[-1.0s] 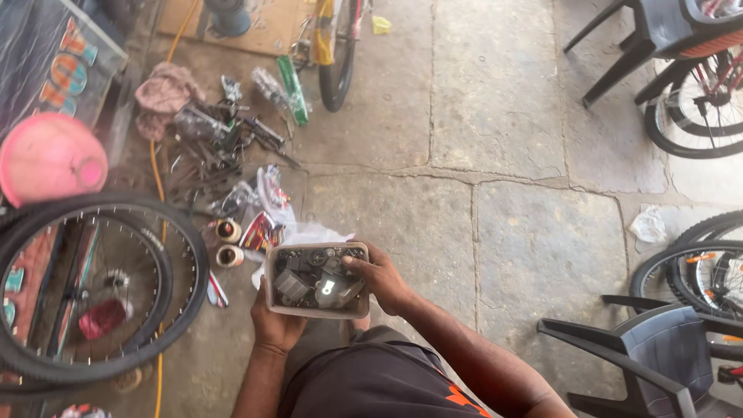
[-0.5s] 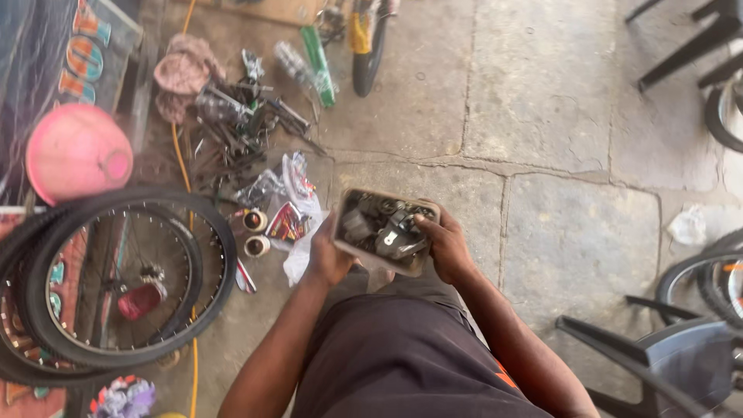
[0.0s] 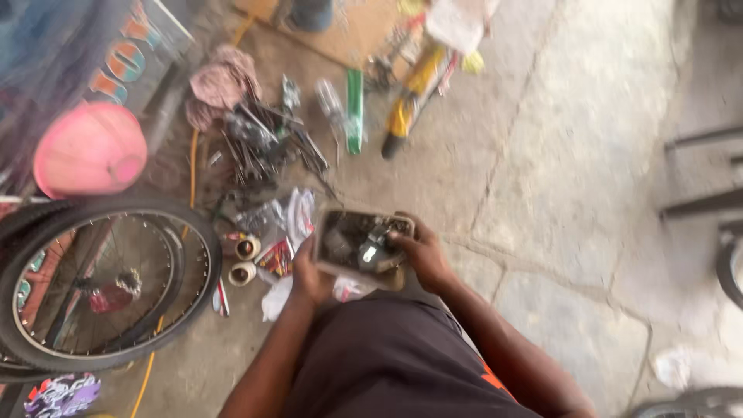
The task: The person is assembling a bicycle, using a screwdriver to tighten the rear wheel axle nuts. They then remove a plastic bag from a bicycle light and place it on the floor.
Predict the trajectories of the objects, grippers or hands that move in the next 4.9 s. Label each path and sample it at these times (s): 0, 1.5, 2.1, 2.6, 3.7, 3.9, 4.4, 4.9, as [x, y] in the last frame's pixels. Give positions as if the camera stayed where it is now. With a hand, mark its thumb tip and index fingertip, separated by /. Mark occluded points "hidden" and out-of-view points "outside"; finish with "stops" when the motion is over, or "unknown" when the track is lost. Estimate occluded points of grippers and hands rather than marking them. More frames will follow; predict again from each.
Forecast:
plastic box of small metal parts: [362, 247] [304, 1] outside outside outside outside outside outside
left hand: [311, 234]/[338, 228] outside outside outside outside outside outside outside
right hand: [393, 235]/[393, 216] outside outside outside outside outside outside/[421, 6] [332, 26]/[330, 42]

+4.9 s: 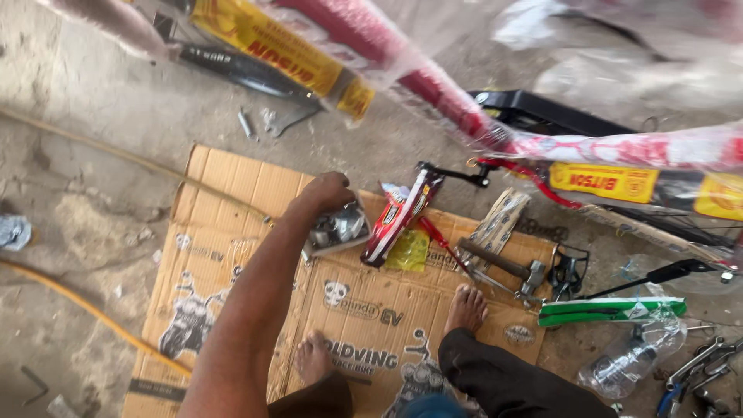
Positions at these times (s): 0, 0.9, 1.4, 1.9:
plastic box of small metal parts: [337, 225] [361, 289] stops
left hand: [357, 197]/[350, 186] [417, 237]/[413, 207] unknown
right hand: [483, 382]/[491, 371] [549, 316]/[552, 280] outside outside

